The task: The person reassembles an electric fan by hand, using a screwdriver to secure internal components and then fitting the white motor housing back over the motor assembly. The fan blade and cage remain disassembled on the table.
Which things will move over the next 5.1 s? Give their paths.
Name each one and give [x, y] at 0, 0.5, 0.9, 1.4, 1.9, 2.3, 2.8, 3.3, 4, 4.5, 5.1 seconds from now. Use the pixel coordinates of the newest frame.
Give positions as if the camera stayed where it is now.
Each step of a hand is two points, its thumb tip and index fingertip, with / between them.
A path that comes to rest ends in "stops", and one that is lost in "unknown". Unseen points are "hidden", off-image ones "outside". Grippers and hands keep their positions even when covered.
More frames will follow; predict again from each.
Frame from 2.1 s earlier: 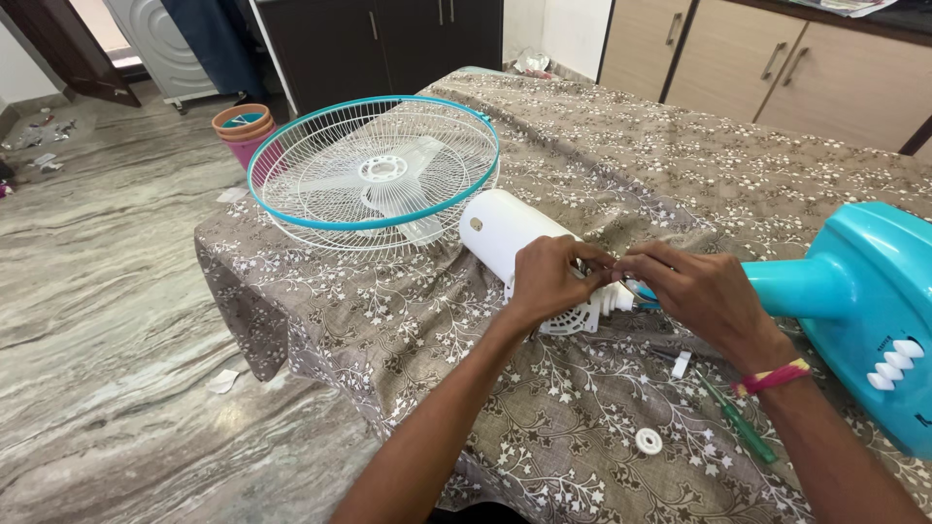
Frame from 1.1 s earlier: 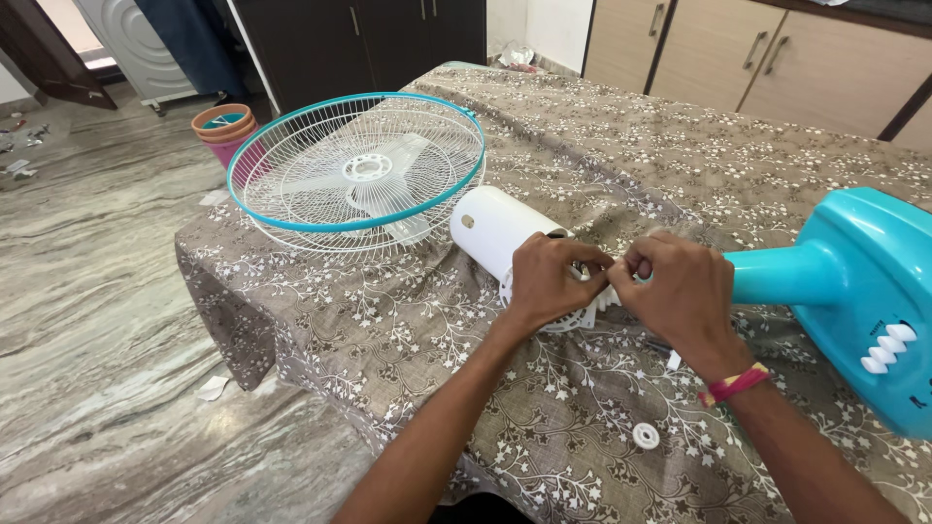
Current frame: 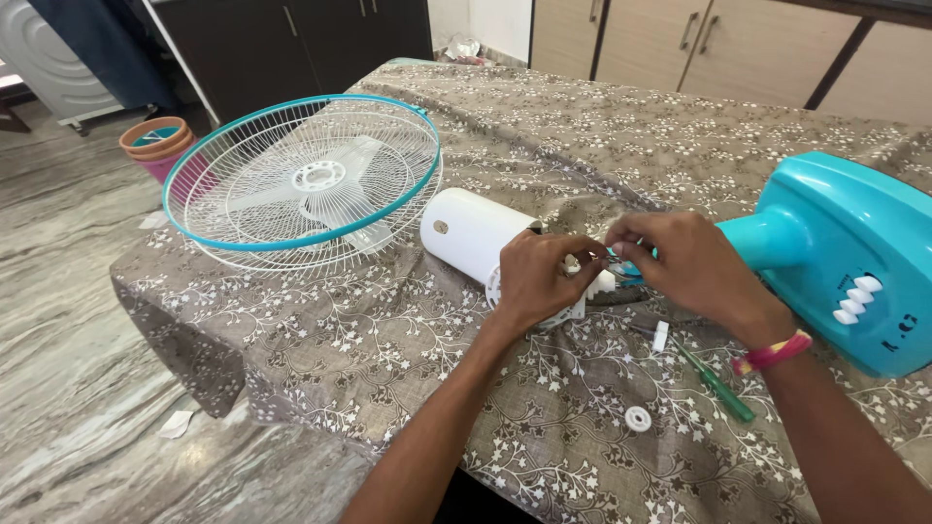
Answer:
left hand: [604, 264]/[603, 257] [605, 264]/[601, 254] [604, 267]/[601, 257] [604, 270]/[603, 263] [601, 273]/[601, 265] [600, 272]/[601, 260] [602, 271]/[598, 261] [605, 284]/[595, 268] [592, 267]/[584, 259] [589, 259]/[596, 251] [598, 253]/[598, 251]
right hand: [619, 250]/[613, 239] [623, 264]/[613, 246] [627, 266]/[616, 250] [618, 260]/[614, 270] [649, 234]/[644, 250] [632, 270]/[615, 258] [613, 264]/[624, 266] [613, 270]/[614, 271] [616, 283]/[603, 257] [613, 263]/[613, 250] [614, 268]/[616, 252]

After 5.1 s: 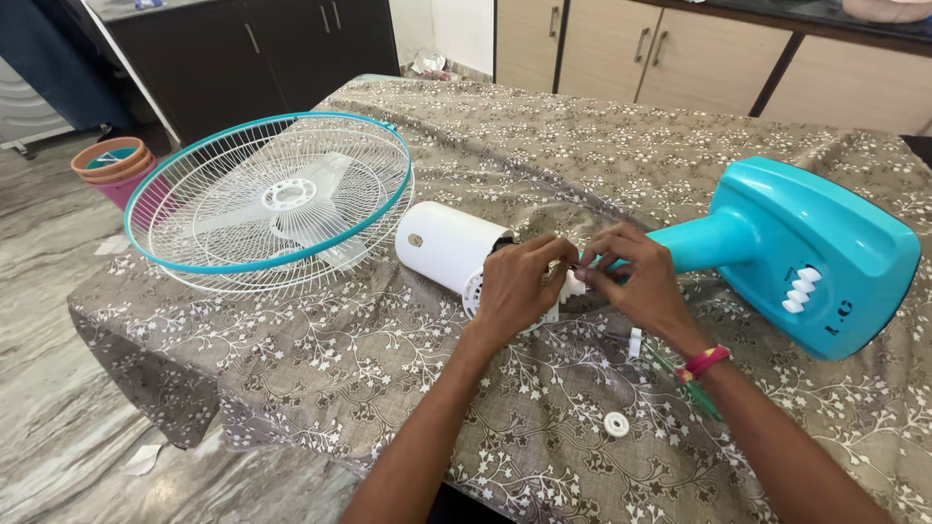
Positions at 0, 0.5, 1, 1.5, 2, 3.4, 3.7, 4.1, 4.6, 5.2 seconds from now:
left hand: [567, 263]/[567, 260] [563, 261]/[568, 251] [577, 282]/[566, 260] [573, 272]/[566, 263] [570, 265]/[568, 263] [572, 269]/[570, 265] [569, 263]/[565, 262] [565, 251]/[565, 249] [569, 268]/[568, 262] [578, 277]/[573, 273]

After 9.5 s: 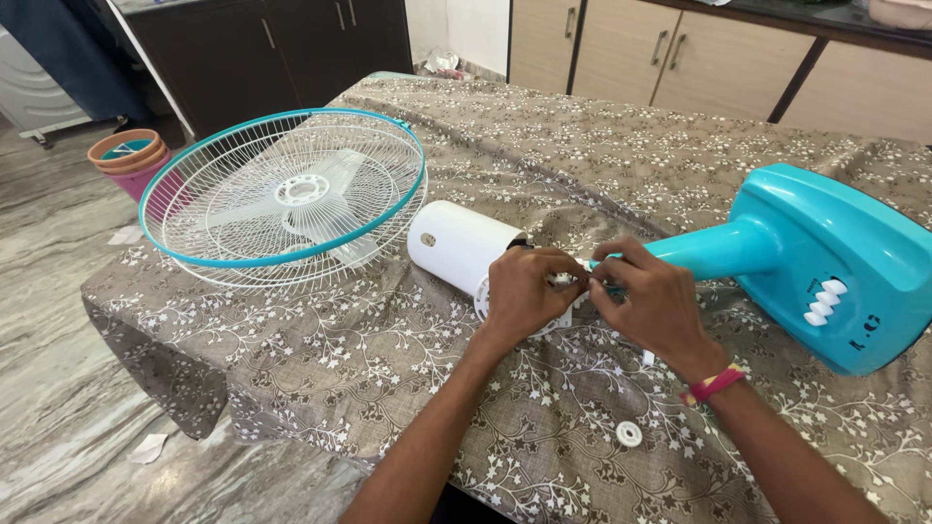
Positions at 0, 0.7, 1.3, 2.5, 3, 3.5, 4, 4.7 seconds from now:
right hand: [593, 282]/[601, 279] [611, 266]/[618, 260] [615, 285]/[599, 270] [595, 273]/[591, 284] [602, 285]/[600, 269] [594, 284]/[602, 279] [605, 275]/[604, 281] [608, 286]/[601, 276]

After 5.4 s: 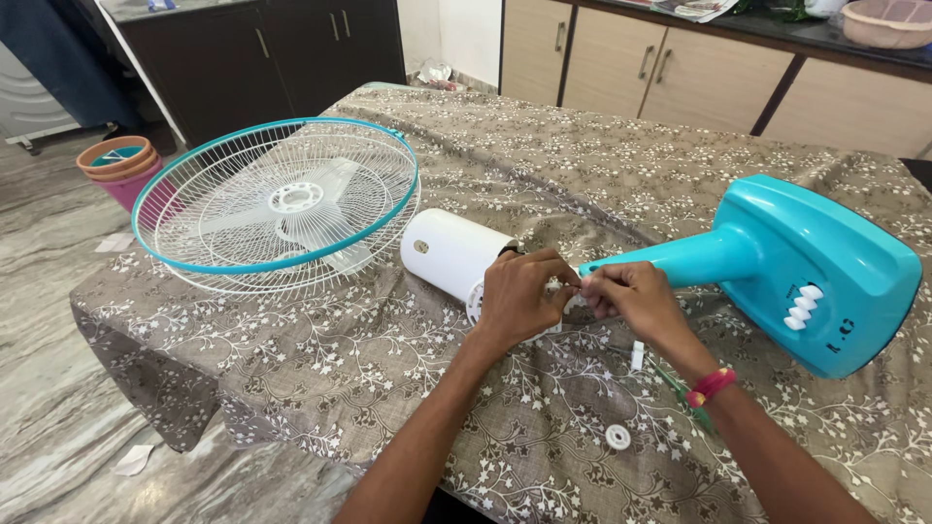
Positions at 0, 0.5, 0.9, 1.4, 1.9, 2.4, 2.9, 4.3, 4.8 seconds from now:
right hand: [586, 279]/[586, 296] [583, 297]/[589, 280] [582, 292]/[589, 285] [583, 287]/[586, 283] [582, 293]/[591, 288] [583, 283]/[585, 291] [581, 289]/[586, 286] [585, 286]/[583, 286] [597, 273]/[589, 270]

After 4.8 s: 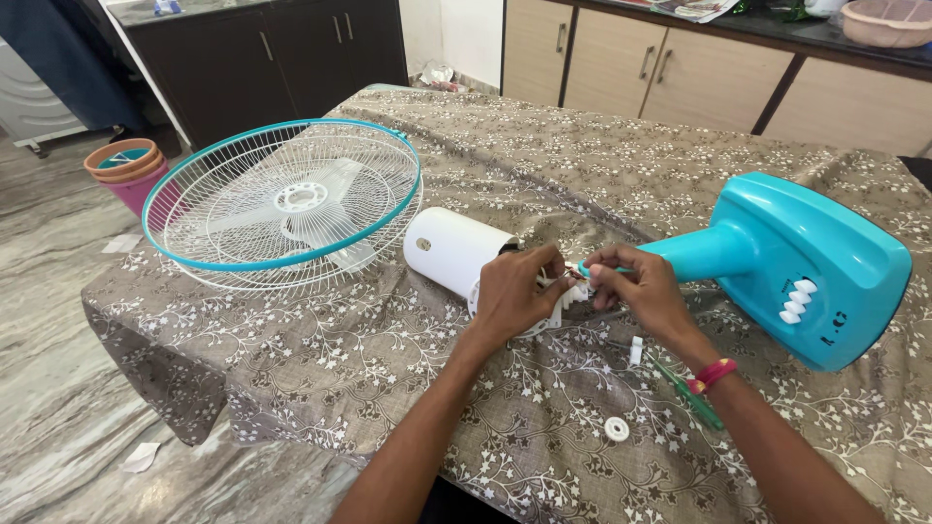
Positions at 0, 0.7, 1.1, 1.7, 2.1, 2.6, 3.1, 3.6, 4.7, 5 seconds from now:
turquoise fan base with neck: [782, 261] [782, 261] [782, 261] [782, 261] [782, 261] [782, 261] [782, 261] [781, 259] [725, 215] [724, 215]
thin fan motor wires: [574, 269] [573, 267] [574, 267] [574, 267] [575, 269] [575, 270] [573, 270] [572, 262] [539, 257] [539, 257]
left hand: [575, 285]/[555, 277] [568, 264]/[562, 258] [570, 264]/[562, 261] [572, 266]/[561, 262] [571, 268]/[568, 266] [569, 271]/[566, 269] [569, 264]/[559, 267] [572, 265]/[563, 263] [530, 287]/[524, 264] [448, 263]/[409, 249]
right hand: [596, 269]/[588, 267] [583, 273]/[589, 265] [583, 271]/[590, 266] [583, 274]/[588, 267] [583, 276]/[585, 267] [584, 277]/[588, 268] [582, 276]/[585, 271] [577, 312]/[579, 257] [595, 285]/[619, 225] [601, 256]/[613, 253]

